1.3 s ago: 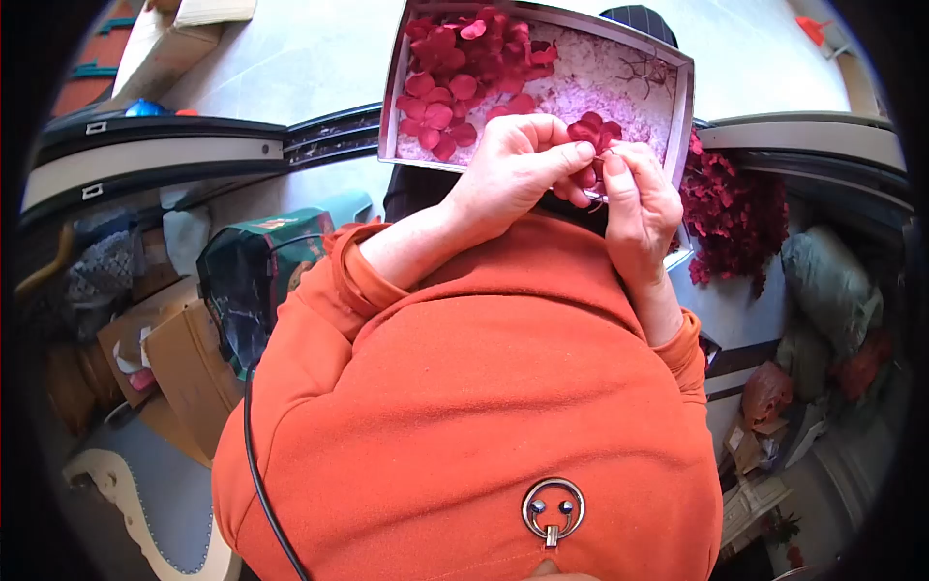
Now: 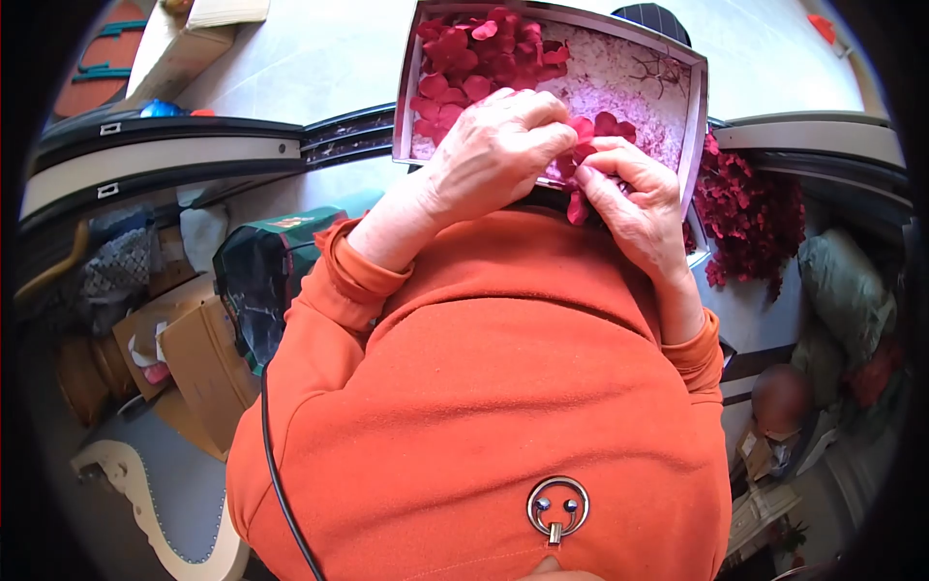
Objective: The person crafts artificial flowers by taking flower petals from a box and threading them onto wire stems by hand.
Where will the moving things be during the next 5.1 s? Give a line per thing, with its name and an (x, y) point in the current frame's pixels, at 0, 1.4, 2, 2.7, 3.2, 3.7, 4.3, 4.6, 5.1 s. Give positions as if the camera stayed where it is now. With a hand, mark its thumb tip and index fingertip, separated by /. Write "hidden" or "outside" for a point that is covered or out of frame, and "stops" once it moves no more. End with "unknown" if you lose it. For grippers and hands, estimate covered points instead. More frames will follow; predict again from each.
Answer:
wire stem with red flowers: (584, 195) (587, 199) (586, 200) (589, 198) (587, 194) (588, 190) (588, 193) (585, 193) (571, 226)
left hand: (557, 145)/(566, 136) (580, 156)/(580, 158) (579, 159)/(577, 159) (580, 161)/(576, 157) (578, 153)/(577, 152) (578, 151)/(578, 148) (582, 157)/(579, 154) (586, 162)/(582, 159) (453, 123)/(456, 112)
right hand: (586, 177)/(584, 168) (588, 184)/(601, 191) (589, 184)/(598, 192) (590, 182)/(594, 180) (590, 179)/(596, 180) (593, 174)/(595, 174) (592, 174)/(591, 178) (591, 172)/(593, 181) (576, 214)/(582, 208)

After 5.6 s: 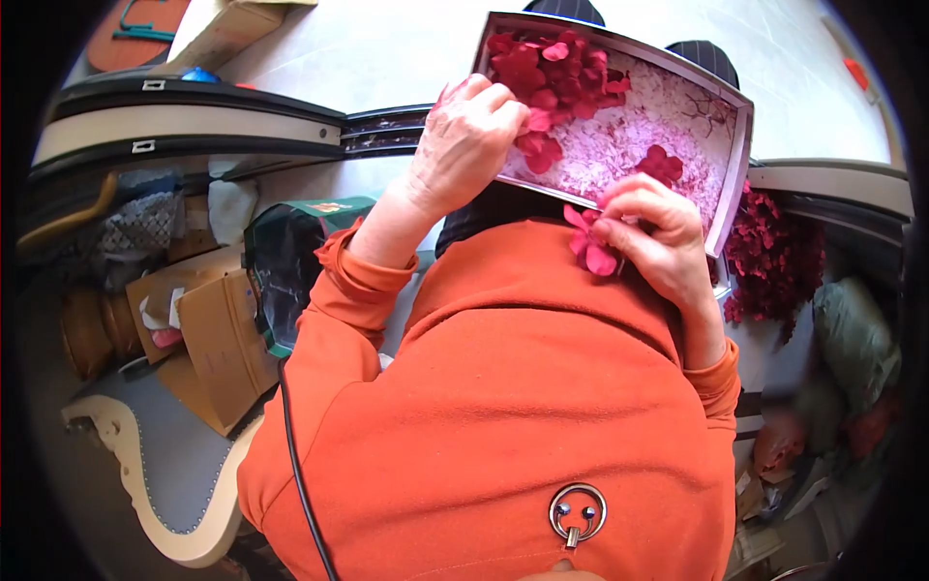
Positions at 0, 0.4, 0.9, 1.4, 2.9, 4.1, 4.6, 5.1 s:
wire stem with red flowers: (597, 241) (615, 231) (617, 235) (630, 245) (628, 227) (623, 227) (623, 228) (627, 221)
red fabric petal: (534, 122) (639, 174) (642, 208) (617, 143) (645, 190) stops
left hand: (511, 127)/(519, 122) (619, 172)/(626, 145) (629, 196)/(644, 177) (596, 139)/(595, 128) (632, 185)/(633, 187) (630, 189)/(629, 183) (635, 187)/(636, 184) (636, 180)/(636, 177)
right hand: (601, 226)/(607, 219) (621, 211)/(625, 205) (627, 206)/(619, 196) (638, 222)/(639, 221) (644, 207)/(656, 217) (638, 205)/(652, 217) (640, 203)/(654, 215) (646, 198)/(654, 200)

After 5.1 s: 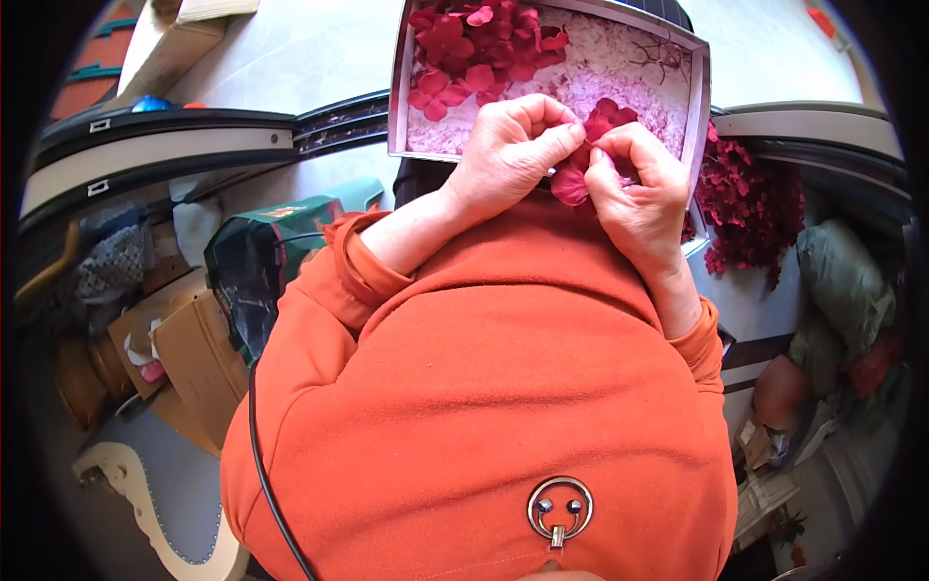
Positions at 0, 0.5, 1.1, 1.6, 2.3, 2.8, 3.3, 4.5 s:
wire stem with red flowers: (578, 180) (575, 181) (579, 160) (639, 209) (630, 152) (627, 161) (626, 162) (606, 169)
red fabric petal: hidden hidden hidden (505, 137) (583, 135) (566, 140) stops
left hand: (582, 134)/(584, 131) (578, 134)/(579, 133) (568, 126)/(565, 123) (495, 116)/(498, 106) (565, 132)/(574, 140) (572, 140)/(585, 142) (568, 135)/(576, 133) (570, 132)/(574, 132)
right hand: (597, 153)/(606, 153) (590, 151)/(600, 155) (607, 153)/(604, 128) (642, 156)/(632, 159) (593, 158)/(594, 142) (590, 167)/(597, 138) (589, 178)/(595, 152) (590, 163)/(596, 154)

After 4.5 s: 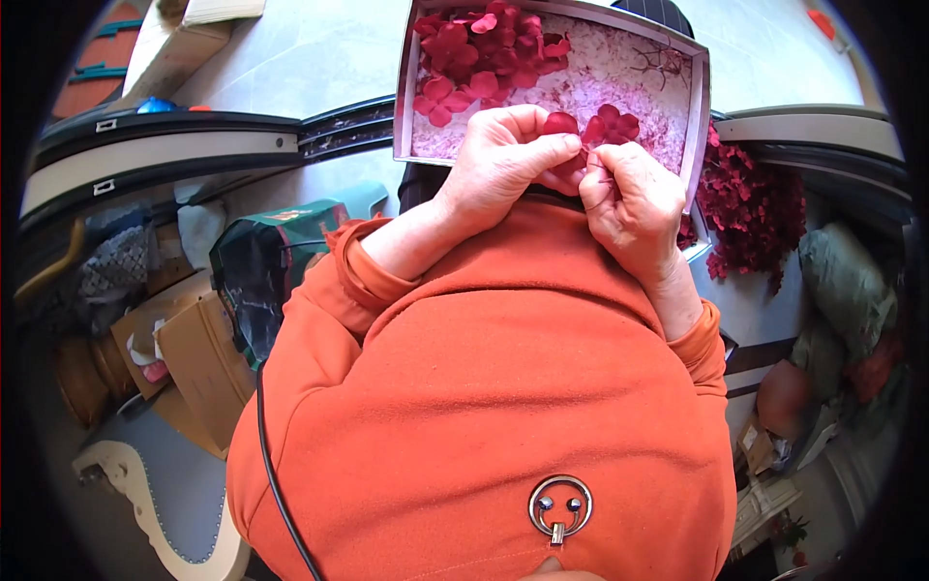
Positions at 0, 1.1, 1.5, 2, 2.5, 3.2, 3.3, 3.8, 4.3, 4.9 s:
wire stem with red flowers: (607, 174) (561, 203) (553, 196) (584, 188) (588, 181) (592, 194) stops
red fabric petal: hidden (489, 94) (533, 97) (572, 144) stops
left hand: (572, 137)/(576, 138) (484, 94)/(487, 80) (527, 96)/(522, 91) (565, 134)/(567, 131) (570, 139)/(577, 143) (567, 139)/(569, 143) (568, 139)/(569, 143) stops
right hand: (591, 168)/(597, 159) (570, 189)/(564, 181) (549, 180)/(550, 174) (591, 174)/(594, 168) (589, 163)/(591, 143) (580, 179)/(589, 158) stops

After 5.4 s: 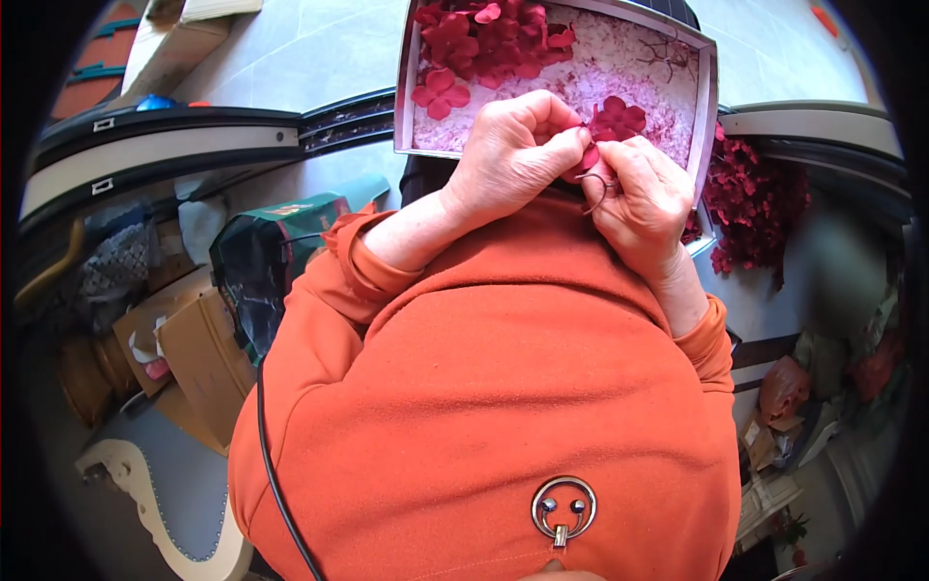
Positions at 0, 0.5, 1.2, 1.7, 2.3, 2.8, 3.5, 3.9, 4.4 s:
wire stem with red flowers: (597, 183) (600, 177) (595, 212) (595, 223) (580, 204) (577, 202) stops
red fabric petal: (586, 148) (591, 146) (567, 170) hidden hidden hidden hidden hidden hidden
red fabric petal: (440, 93) (440, 93) (440, 93) (461, 86) (574, 120) (570, 124) (579, 132) stops
left hand: (583, 136)/(583, 134) (582, 135)/(582, 130) (550, 147)/(549, 142) (458, 83)/(451, 74) (570, 126)/(573, 115) (561, 123)/(569, 127) (574, 134)/(574, 135) (574, 139)/(570, 134) (575, 136)/(566, 130)
right hand: (588, 167)/(599, 154) (595, 166)/(602, 154) (611, 174)/(611, 161) (585, 158)/(578, 161) (583, 153)/(584, 155) (585, 156)/(580, 157) (581, 164)/(597, 176) (582, 165)/(601, 182) (586, 161)/(607, 182)

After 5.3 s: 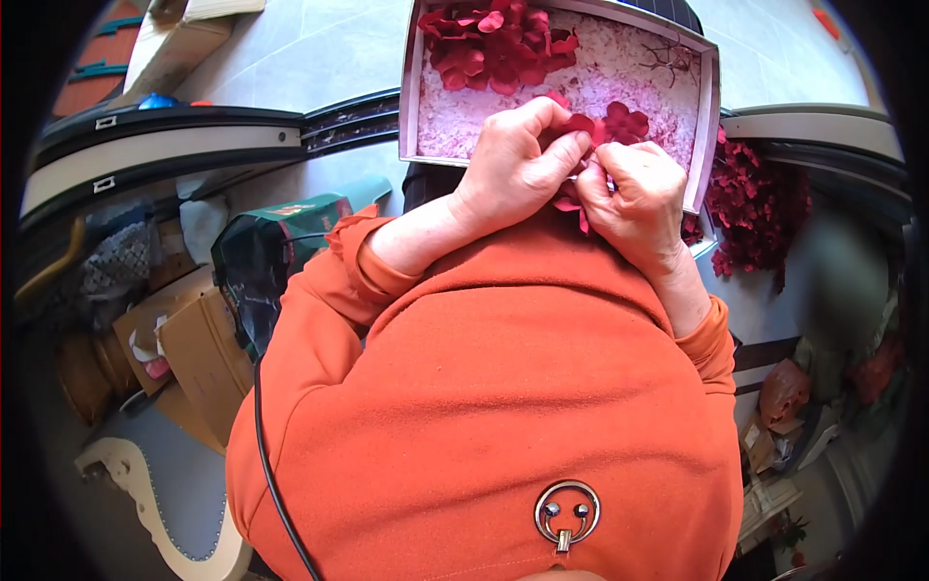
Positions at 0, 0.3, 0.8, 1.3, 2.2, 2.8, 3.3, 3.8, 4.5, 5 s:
wire stem with red flowers: (575, 198) (576, 199) (577, 200) (577, 197) (576, 198) (596, 228) (605, 195) (596, 201) stops
red fabric petal: (557, 100) (557, 100) (557, 100) (557, 100) (557, 100) (563, 114) (596, 127) (600, 146) (594, 153) (591, 153)
left hand: (581, 139)/(571, 133) (582, 138)/(568, 132) (586, 143)/(571, 127) (582, 145)/(573, 137) (568, 149)/(564, 142) (542, 111)/(551, 97) (585, 136)/(588, 128) (591, 147)/(597, 145) (588, 133)/(589, 147) (588, 135)/(589, 143)
right hand: (592, 165)/(607, 179) (590, 164)/(607, 180) (588, 167)/(606, 181) (590, 165)/(607, 181) (584, 169)/(590, 168) (572, 195)/(574, 187) (610, 143)/(616, 136) (613, 151)/(615, 145) (611, 157)/(615, 155) (608, 156)/(612, 157)

